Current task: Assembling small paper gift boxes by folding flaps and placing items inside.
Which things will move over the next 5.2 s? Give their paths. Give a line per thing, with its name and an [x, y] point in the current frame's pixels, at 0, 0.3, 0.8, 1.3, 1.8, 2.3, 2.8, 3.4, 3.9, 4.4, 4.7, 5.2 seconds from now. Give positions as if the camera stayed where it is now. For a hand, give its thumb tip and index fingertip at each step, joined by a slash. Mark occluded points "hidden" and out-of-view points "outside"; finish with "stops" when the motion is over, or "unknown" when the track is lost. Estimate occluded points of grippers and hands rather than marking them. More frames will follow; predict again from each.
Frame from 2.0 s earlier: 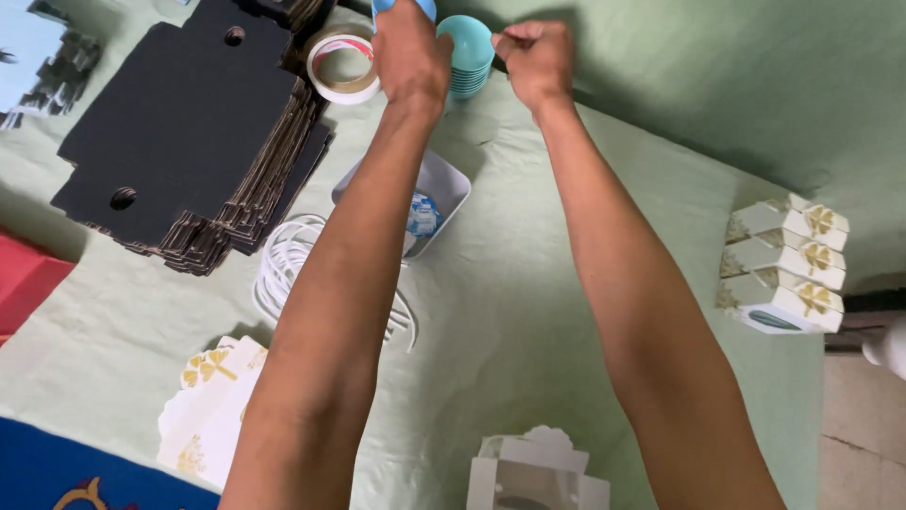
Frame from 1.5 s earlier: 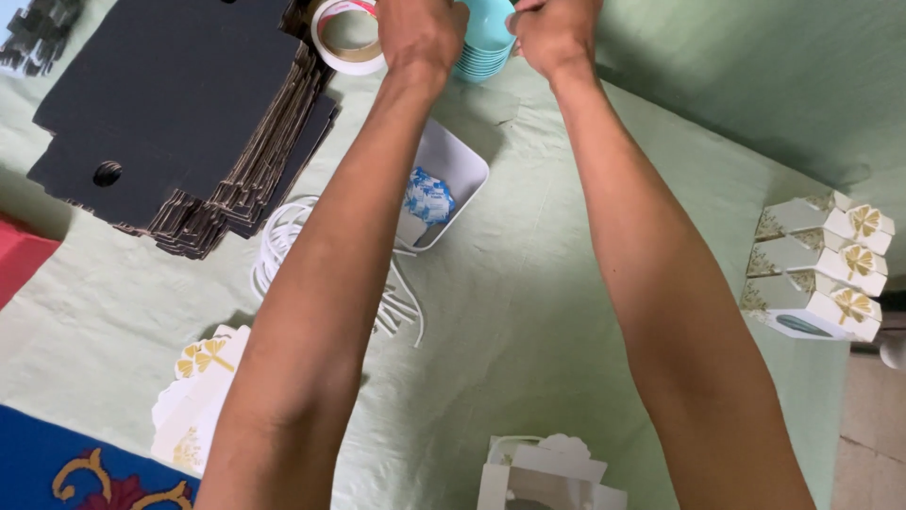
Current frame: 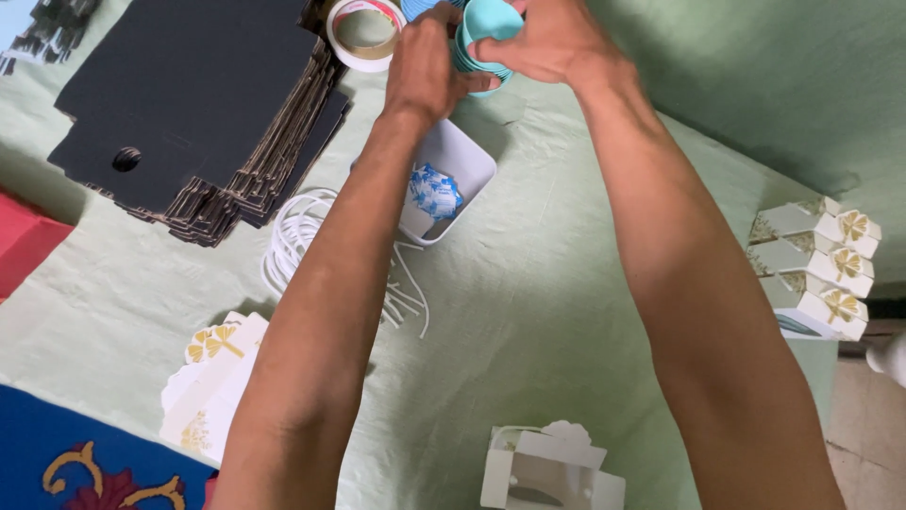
small teal bowl: [491, 28] [545, 51] [629, 437] outside outside outside [554, 474] [550, 506] [541, 483] [539, 466] [532, 462] [533, 474]
white and gold gift box: [551, 479] [551, 479] [551, 479] [551, 479] [551, 479] [553, 508] [551, 474] [545, 462] [543, 453] [545, 468] [547, 476] [548, 492]
left hand: [496, 89]/[462, 30] [495, 92]/[461, 34] [565, 265]/[542, 250] [594, 503]/[572, 480] [554, 469]/[547, 453] [549, 491]/[558, 442] outside/[539, 439] [497, 493]/[524, 437] [508, 475]/[530, 437] [499, 479]/[533, 450] [504, 489]/[534, 456] [507, 493]/[528, 461]
right hand: [476, 53]/[496, 37] [532, 72]/[546, 22] [609, 452]/[633, 344] [631, 477]/[606, 449] [588, 508]/[594, 456] [581, 497]/[585, 447] [562, 477]/[567, 437] outside/[573, 499] [563, 483]/[552, 472] [557, 480]/[556, 456] [557, 476]/[550, 458] outside/[570, 479]

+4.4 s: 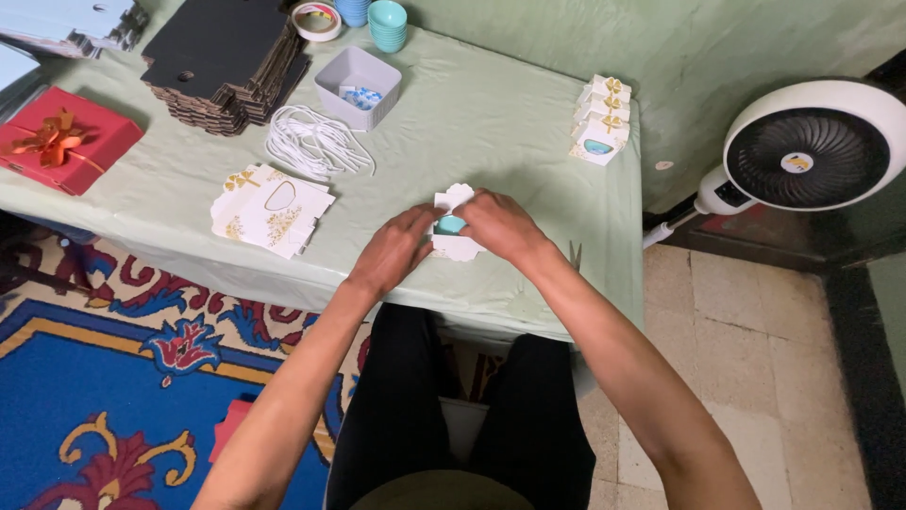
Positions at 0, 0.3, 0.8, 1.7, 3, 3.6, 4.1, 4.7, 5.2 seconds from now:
small blue and white packet: hidden hidden hidden hidden [359, 47] [429, 169] [463, 214] [453, 193] [447, 206]
left hand: [430, 246]/[444, 214] [432, 244]/[444, 215] [431, 234]/[440, 215] [351, 83]/[362, 81] [357, 61]/[362, 55] [431, 170]/[436, 167] [421, 252]/[428, 221] [430, 210]/[431, 207] [433, 213]/[435, 212]
right hand: [464, 235]/[461, 224] [462, 231]/[459, 228] [474, 227]/[464, 215] [400, 103]/[390, 96] [376, 75]/[375, 58] [451, 180]/[452, 170] [474, 212]/[473, 202] [463, 195]/[461, 182] [462, 207]/[453, 200]

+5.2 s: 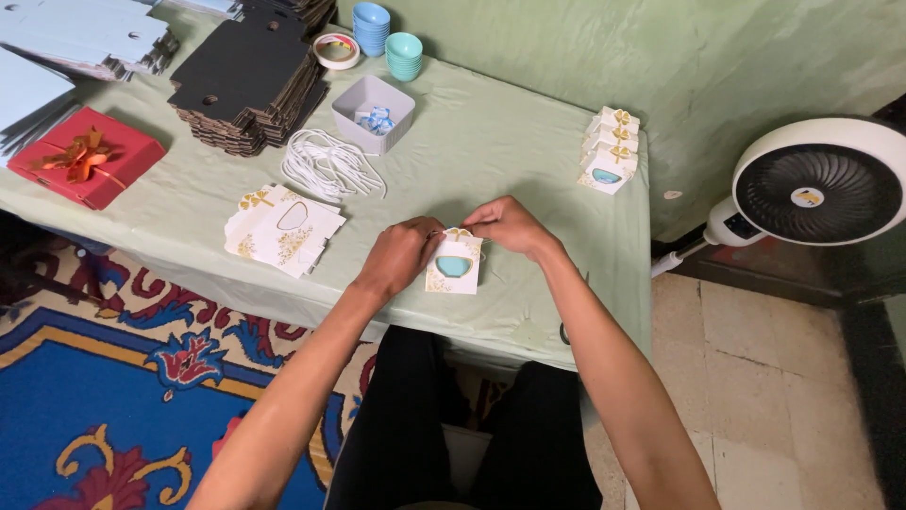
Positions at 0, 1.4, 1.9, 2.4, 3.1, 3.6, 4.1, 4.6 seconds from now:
small blue and white packet: [454, 231] [446, 275] [446, 275] [446, 275] [446, 275] [446, 275] hidden hidden
left hand: [440, 237]/[442, 236] [439, 242]/[439, 239] [442, 245]/[441, 237] [444, 249]/[440, 239] [425, 264]/[399, 248] [438, 268]/[422, 246] [430, 262]/[417, 244] [435, 267]/[440, 252]
right hand: [469, 232]/[460, 224] [448, 219]/[453, 243] [449, 221]/[450, 245] [456, 217]/[458, 239] [478, 267]/[492, 253] [475, 266]/[492, 237] [490, 267]/[498, 247] [483, 266]/[480, 251]

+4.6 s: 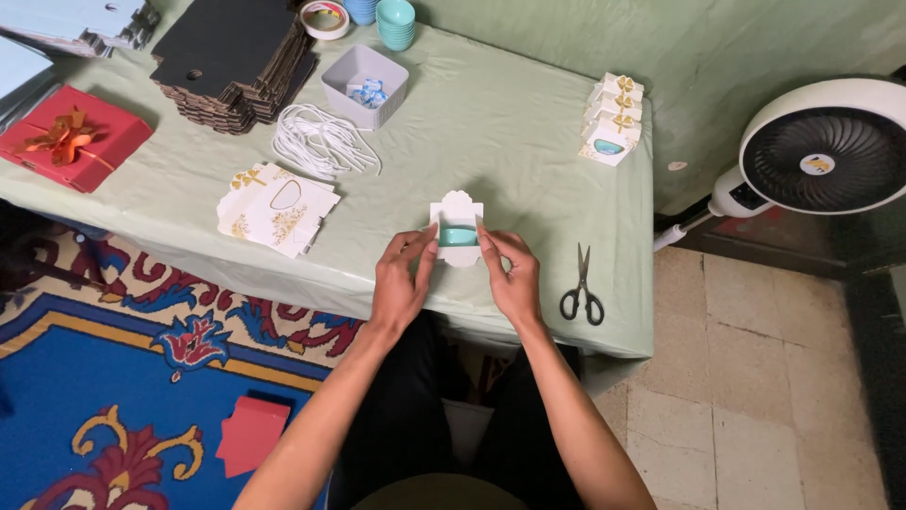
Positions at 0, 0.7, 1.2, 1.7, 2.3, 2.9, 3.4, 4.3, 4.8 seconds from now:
left hand: [432, 244]/[436, 228] [441, 240]/[430, 225] [437, 237]/[427, 224] [435, 215]/[424, 207] [437, 224]/[434, 213] [438, 232]/[443, 221] [442, 235]/[433, 201] [449, 243]/[433, 250] [451, 248]/[447, 248]
right hand: [481, 242]/[478, 226] [472, 232]/[488, 224] [473, 234]/[487, 227] [488, 227]/[497, 220] [476, 247]/[478, 231] [469, 254]/[485, 205] [473, 262]/[479, 239] [471, 244]/[480, 236] [473, 253]/[468, 246]

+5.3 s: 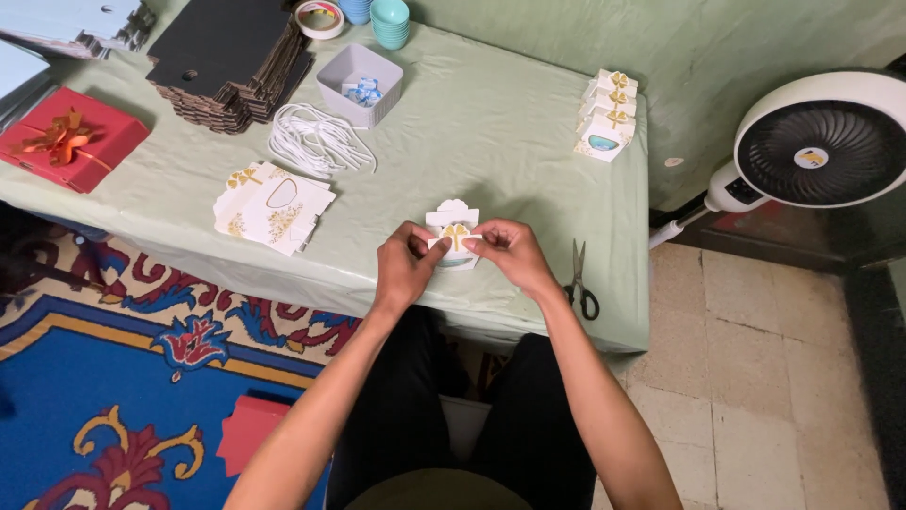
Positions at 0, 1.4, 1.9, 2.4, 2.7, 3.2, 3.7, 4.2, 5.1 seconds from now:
left hand: [446, 244]/[431, 244] [441, 256]/[441, 239] [416, 247]/[432, 235] [438, 249]/[444, 229] [436, 239]/[433, 232] [429, 232]/[420, 223] [433, 243]/[429, 243] [429, 240]/[416, 248] [431, 242]/[430, 226]
right hand: [466, 248]/[471, 236] [478, 215]/[475, 193] [466, 243]/[462, 219] [474, 260]/[470, 231] [469, 256]/[460, 248] [455, 253]/[457, 249] [458, 250]/[456, 236] [454, 242]/[454, 234] [459, 223]/[463, 199]

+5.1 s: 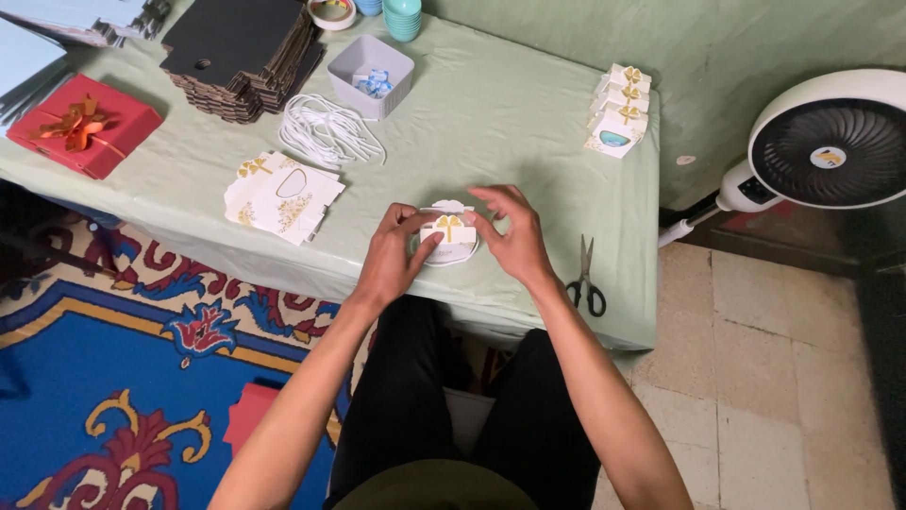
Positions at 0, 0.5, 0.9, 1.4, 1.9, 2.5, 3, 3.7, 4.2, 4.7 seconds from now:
left hand: [438, 234]/[437, 217] [437, 234]/[436, 224] [438, 234]/[429, 214] [439, 236]/[431, 224] [437, 236]/[432, 217] [437, 232]/[433, 219] [435, 231]/[431, 221] [442, 231]/[439, 216] [467, 240]/[450, 227] [460, 239]/[448, 227]
right hand: [467, 215]/[471, 191] [463, 222]/[450, 207] [459, 238]/[456, 217] [456, 238]/[457, 220] [455, 238]/[458, 221] [453, 239]/[457, 220] [459, 231]/[458, 218] [464, 243]/[466, 234] stops

